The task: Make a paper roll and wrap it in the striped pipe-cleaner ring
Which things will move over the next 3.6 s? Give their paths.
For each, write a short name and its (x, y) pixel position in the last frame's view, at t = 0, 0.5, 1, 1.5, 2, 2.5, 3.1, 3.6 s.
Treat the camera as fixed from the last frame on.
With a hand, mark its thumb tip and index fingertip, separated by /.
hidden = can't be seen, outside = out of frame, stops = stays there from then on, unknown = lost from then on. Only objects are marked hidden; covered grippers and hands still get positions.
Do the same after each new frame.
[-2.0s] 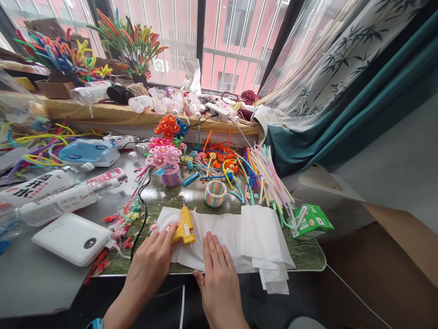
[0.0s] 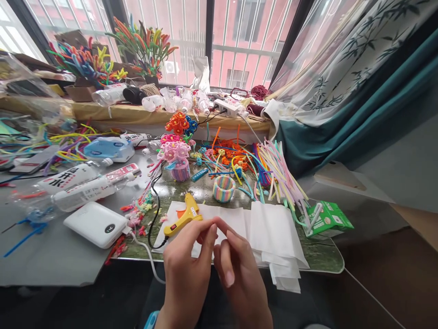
left hand: (214, 228)/(219, 225) (210, 228)/(214, 234) (200, 228)/(201, 231) (160, 258)/(157, 275) (136, 272)/(133, 292) (198, 209)/(201, 216) (225, 196)/(224, 200) (236, 200)/(233, 206)
right hand: (227, 232)/(210, 223) (223, 231)/(210, 220) (229, 228)/(218, 221) (246, 223)/(239, 223) (227, 222)/(221, 224) (221, 225)/(223, 215) (175, 255)/(184, 240) (178, 257)/(190, 226)

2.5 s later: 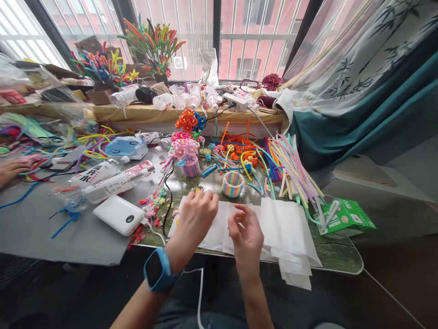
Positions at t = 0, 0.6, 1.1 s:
left hand: (206, 204)/(209, 210) (233, 192)/(233, 196) (244, 196)/(241, 201)
right hand: (229, 219)/(231, 210) (185, 245)/(193, 232) (189, 247)/(199, 219)

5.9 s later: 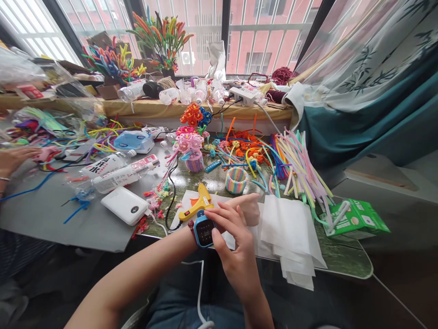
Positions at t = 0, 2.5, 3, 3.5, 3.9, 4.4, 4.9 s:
right hand: (215, 230)/(203, 216) (209, 228)/(203, 216) (221, 221)/(209, 209) (197, 233)/(210, 221) (200, 230)/(210, 218) (324, 238)/(333, 230) (291, 240)/(319, 233)

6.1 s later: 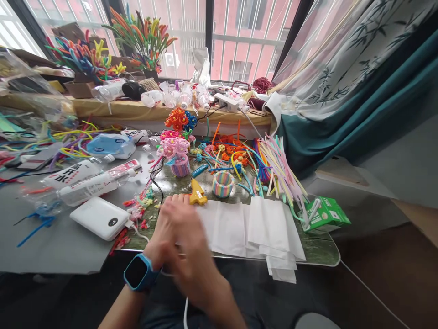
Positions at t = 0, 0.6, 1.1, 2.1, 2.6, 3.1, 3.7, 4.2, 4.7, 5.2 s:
yellow hot glue gun: hidden (179, 194) (174, 196) (169, 192) (166, 196) stops
stack of folded white tissues: (274, 234) (272, 224) (284, 230) (293, 235) (298, 238) (271, 216) (269, 225) (273, 227) (270, 229) (269, 227)
right hand: (161, 245)/(162, 213) (271, 243)/(274, 235) (301, 242)/(301, 239) unknown

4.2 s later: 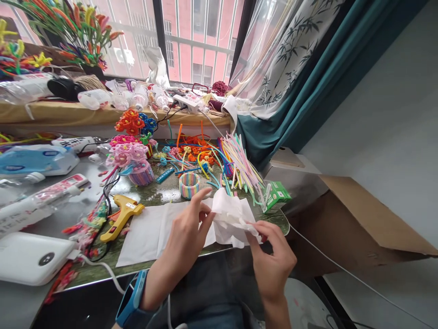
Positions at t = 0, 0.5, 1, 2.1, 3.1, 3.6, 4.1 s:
stack of folded white tissues: (231, 219) (226, 221) (226, 219) (233, 216) (221, 219) (225, 227) (230, 235)
left hand: (209, 212)/(212, 192) (214, 202)/(221, 185) (208, 191)/(212, 176) (223, 188)/(232, 182) (183, 197)/(190, 190) (190, 197)/(196, 193) (213, 230)/(208, 214)
right hand: (250, 229)/(248, 230) (224, 227)/(231, 203) (239, 225)/(242, 226) (232, 220)/(245, 195) (243, 232)/(252, 209) (231, 215)/(229, 214) (242, 220)/(241, 210)

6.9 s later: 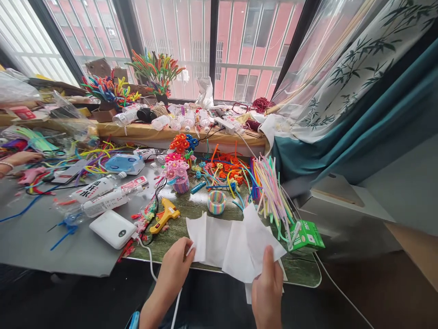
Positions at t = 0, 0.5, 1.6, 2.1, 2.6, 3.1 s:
long white tissue strip: (229, 245) (226, 242) (221, 246) (222, 246) (221, 246) (212, 247)
left hand: (192, 248)/(191, 251) (182, 236)/(173, 235) (173, 227)/(177, 231) (171, 225)/(175, 229) (176, 229)/(181, 230) (173, 236)/(178, 234)
right hand: (266, 248)/(261, 245) (202, 243)/(199, 220) (184, 250)/(168, 228) (181, 246)/(166, 228) (160, 273)/(176, 221) (174, 217)/(177, 211)

